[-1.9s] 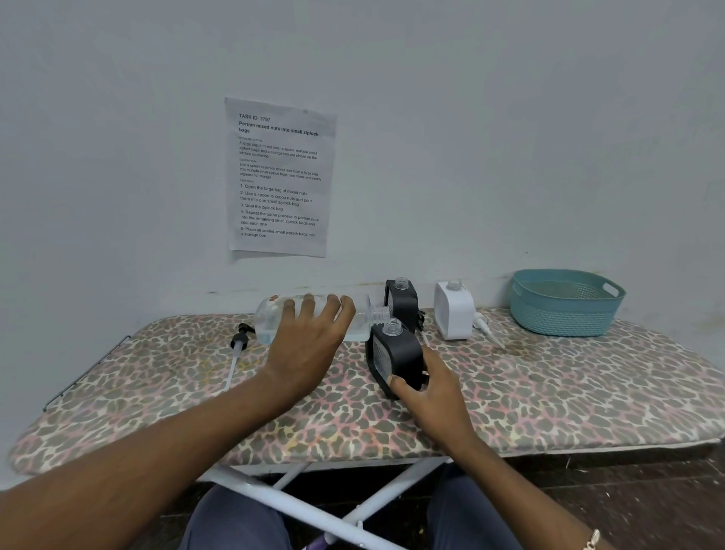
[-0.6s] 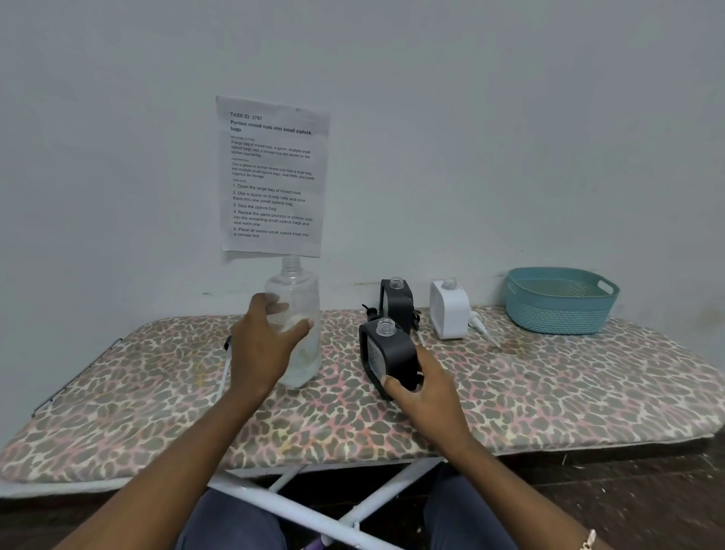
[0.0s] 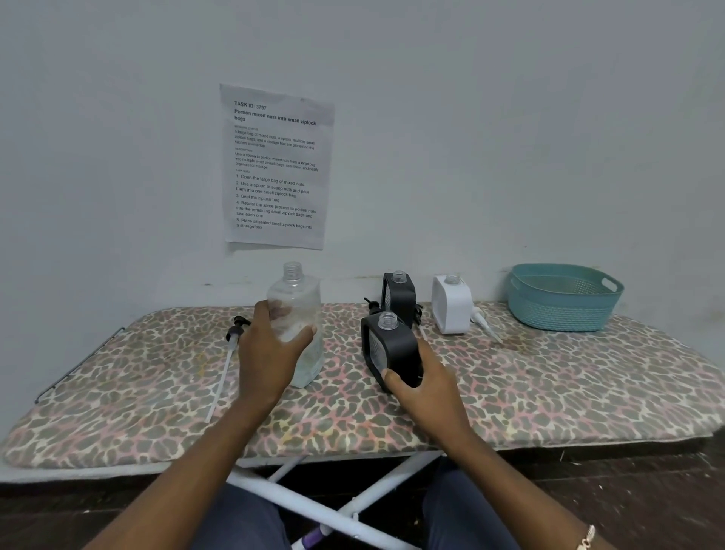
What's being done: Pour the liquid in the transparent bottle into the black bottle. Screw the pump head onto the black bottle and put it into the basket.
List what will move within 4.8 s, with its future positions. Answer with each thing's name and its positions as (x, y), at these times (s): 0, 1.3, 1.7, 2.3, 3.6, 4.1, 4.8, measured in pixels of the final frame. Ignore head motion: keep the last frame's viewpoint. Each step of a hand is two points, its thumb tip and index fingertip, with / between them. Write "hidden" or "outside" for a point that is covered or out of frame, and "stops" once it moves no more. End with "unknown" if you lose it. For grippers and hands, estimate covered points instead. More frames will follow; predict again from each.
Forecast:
black square dispenser bottle: (391, 352) (356, 359) (352, 359) (351, 359) (350, 359) (354, 366) (359, 371)
black pump head: (373, 306) (373, 306) (373, 306) (368, 313) (360, 265) (367, 229) (364, 292)
left hand: (313, 327)/(283, 309) (379, 375)/(349, 342) (358, 384)/(340, 348) (360, 378)/(338, 349) (359, 379)/(338, 352) (359, 382)/(344, 350) (361, 384)/(347, 347)
right hand: (386, 371)/(396, 340) (363, 396)/(367, 356) (395, 377)/(381, 359) (369, 291)/(367, 289) (356, 268)/(362, 268) (368, 236)/(370, 225) (362, 300)/(364, 291)

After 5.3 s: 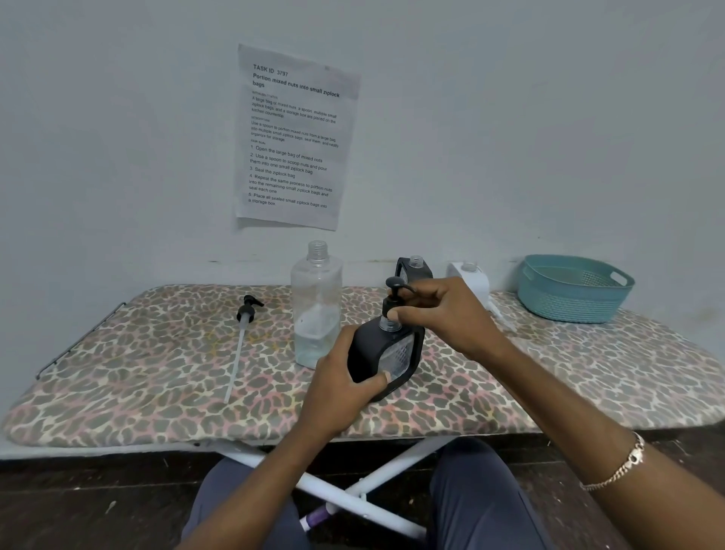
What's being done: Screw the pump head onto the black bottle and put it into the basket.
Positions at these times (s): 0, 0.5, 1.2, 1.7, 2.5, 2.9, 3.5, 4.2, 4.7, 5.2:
right hand: (393, 312)/(390, 299) (389, 323)/(395, 316) (396, 324)/(386, 305) (388, 321)/(380, 296) (398, 323)/(377, 304) (381, 325)/(379, 306) (393, 325)/(376, 295) (384, 324)/(381, 306) (377, 326)/(400, 313) (384, 323)/(383, 312)

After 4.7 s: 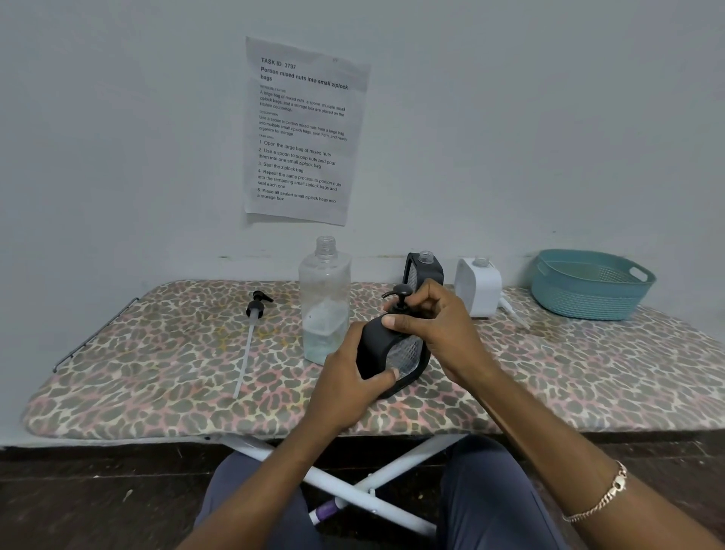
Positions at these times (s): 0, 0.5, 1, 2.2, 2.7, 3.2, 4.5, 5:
black square dispenser bottle: (393, 355) (394, 355) (392, 355) (392, 354) (389, 352) (389, 351) (423, 343) (514, 255)
black pump head: (400, 304) (400, 304) (400, 304) (398, 303) (395, 303) (398, 303) (436, 294) (531, 199)
left hand: (396, 365)/(385, 329) (396, 367)/(385, 330) (397, 366)/(385, 331) (397, 367)/(382, 332) (397, 370)/(372, 344) (399, 371)/(374, 344) (414, 356)/(399, 314) (492, 253)/(486, 217)
right hand: (385, 323)/(409, 310) (393, 319)/(392, 309) (382, 319)/(413, 314) (388, 316)/(392, 300) (385, 317)/(390, 299) (387, 316)/(396, 303) (441, 335)/(430, 299) (543, 241)/(534, 229)

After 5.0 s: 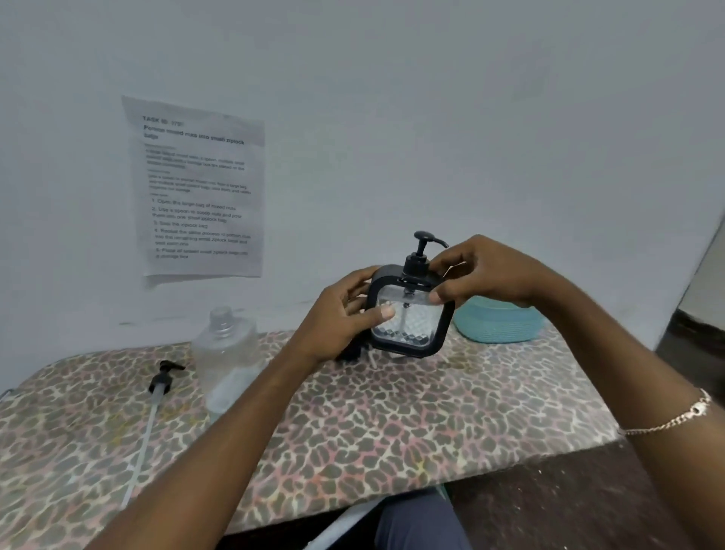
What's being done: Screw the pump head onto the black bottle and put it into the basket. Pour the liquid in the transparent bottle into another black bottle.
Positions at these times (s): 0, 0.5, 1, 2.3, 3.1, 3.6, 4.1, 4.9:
black square dispenser bottle: (409, 312) (502, 235) (520, 268) (518, 296) stops
black pump head: (418, 256) (515, 191) (527, 236) (524, 276) stops
black square dispenser bottle: (351, 348) (351, 348) (351, 348) (351, 348) (351, 348) (351, 348) (351, 348) (345, 325)
left hand: (391, 310)/(385, 272) (489, 229)/(466, 227) (500, 271)/(491, 262) (498, 305)/(512, 289) (459, 295)/(455, 268) (371, 343)/(363, 310) (288, 361)/(282, 336) (251, 361)/(208, 339)
right hand: (434, 296)/(426, 283) (518, 222)/(518, 217) (525, 262)/(542, 267) (517, 295)/(536, 300) (480, 291)/(500, 276) (394, 326)/(411, 304) (337, 337)/(357, 317) (329, 331)/(350, 318)

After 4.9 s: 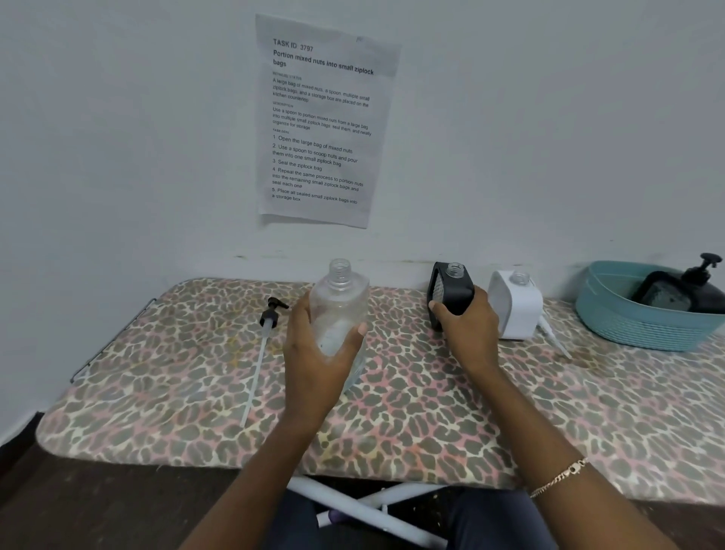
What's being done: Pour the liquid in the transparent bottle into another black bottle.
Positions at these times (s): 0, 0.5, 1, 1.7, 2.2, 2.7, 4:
transparent plastic bottle: (338, 323) (339, 321) (348, 319) (376, 334) (372, 328) (368, 319) (376, 311)
black square dispenser bottle: (451, 295) (450, 298) (452, 340) (459, 364) stops
left hand: (363, 322)/(320, 291) (359, 329)/(331, 304) (364, 332)/(342, 308) (382, 363)/(383, 304) (376, 367)/(390, 305) (367, 357)/(394, 297) (367, 341)/(405, 292)
right hand: (435, 300)/(459, 289) (440, 305)/(454, 303) (446, 357)/(460, 338) (451, 385)/(474, 348) (448, 386)/(467, 350) (448, 388)/(468, 350) (454, 398)/(471, 348)

